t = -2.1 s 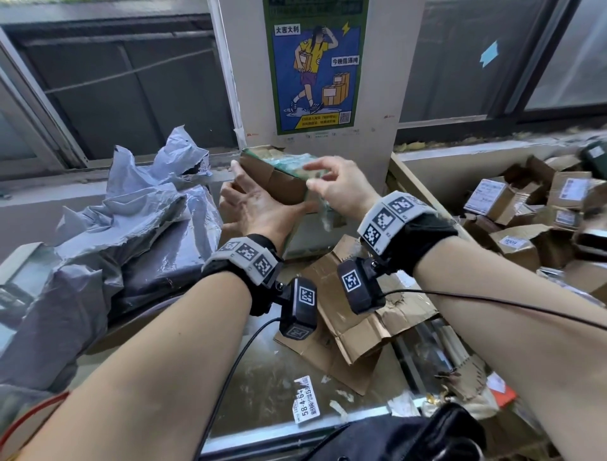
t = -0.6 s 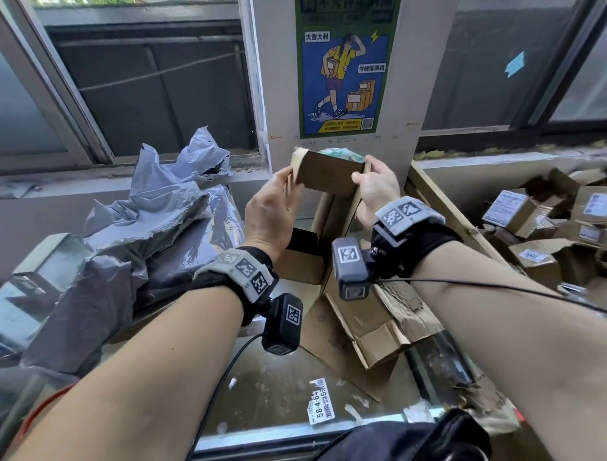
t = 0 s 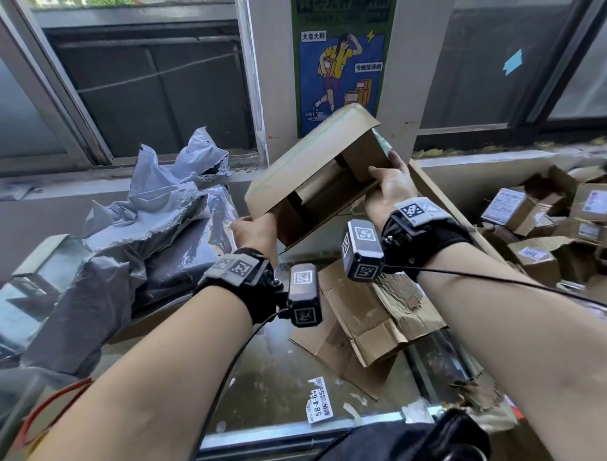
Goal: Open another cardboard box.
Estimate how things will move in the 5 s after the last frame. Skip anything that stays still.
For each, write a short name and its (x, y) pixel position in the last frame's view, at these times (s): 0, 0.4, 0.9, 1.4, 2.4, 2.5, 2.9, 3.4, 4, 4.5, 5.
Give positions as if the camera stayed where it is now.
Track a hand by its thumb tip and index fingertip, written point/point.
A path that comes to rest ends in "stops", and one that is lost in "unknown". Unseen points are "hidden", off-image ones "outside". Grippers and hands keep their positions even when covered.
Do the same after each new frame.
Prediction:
brown cardboard box with green stripe: (318, 176) (307, 177) (319, 184) (315, 191) (311, 189) (302, 182) (313, 173) (352, 136) (319, 190) (340, 202) (344, 215)
left hand: (278, 205)/(259, 215) (276, 200)/(246, 206) (281, 199)/(266, 205) (255, 223)/(251, 201) (255, 216)/(245, 193) (255, 214)/(231, 192) (288, 216)/(261, 181) (282, 174)/(265, 182) (248, 170)/(266, 194) (296, 207)/(285, 215) (299, 234)/(294, 217)
right hand: (359, 176)/(381, 152) (347, 181)/(378, 172) (349, 177)/(387, 170) (391, 158)/(375, 183) (398, 157)/(412, 173) (388, 158)/(384, 174) (319, 168)/(316, 174) (345, 167)/(345, 141) (382, 186)/(375, 186) (405, 194)/(395, 182) (408, 199)/(402, 185)

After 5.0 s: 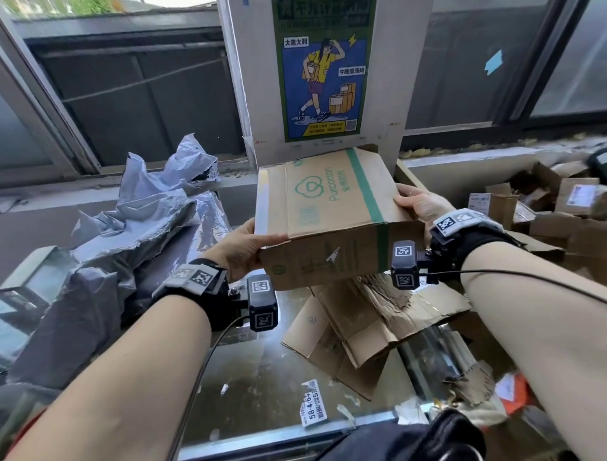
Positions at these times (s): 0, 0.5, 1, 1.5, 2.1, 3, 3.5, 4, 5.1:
brown cardboard box with green stripe: (332, 217) (313, 154) (314, 168) (304, 178) (293, 191) (363, 216) (363, 238) (363, 257) (352, 292)
stack of torn flattened cardboard: (362, 321) (362, 321) (362, 321) (362, 321) (362, 321) (362, 321) (362, 321) (362, 321) (367, 347)
left hand: (287, 238)/(282, 221) (295, 208)/(296, 166) (290, 218)/(310, 216) (274, 213)/(289, 201) (259, 188)/(263, 190) (320, 212)/(290, 190) unknown
right hand: (394, 199)/(388, 186) (399, 142)/(404, 138) (352, 164)/(402, 118) (379, 175)/(359, 164) (331, 160)/(332, 144) (413, 213)/(414, 205) unknown

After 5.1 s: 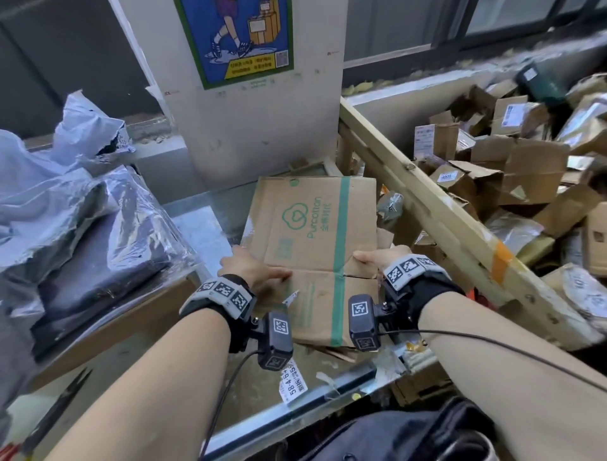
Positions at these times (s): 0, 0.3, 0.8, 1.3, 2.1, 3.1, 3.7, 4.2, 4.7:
brown cardboard box with green stripe: (313, 255) (311, 254) (326, 205) (442, 150) outside outside outside (579, 431) (521, 423)
stack of torn flattened cardboard: (340, 353) (336, 346) (420, 196) hidden hidden hidden hidden hidden hidden
left hand: (292, 271)/(246, 257) (290, 271)/(247, 261) (282, 217)/(214, 210) (349, 196)/(352, 214) outside outside outside unknown
right hand: (351, 256)/(376, 265) (342, 246)/(361, 257) (361, 204)/(377, 207) (512, 163)/(517, 173) outside outside outside outside (520, 460)/outside

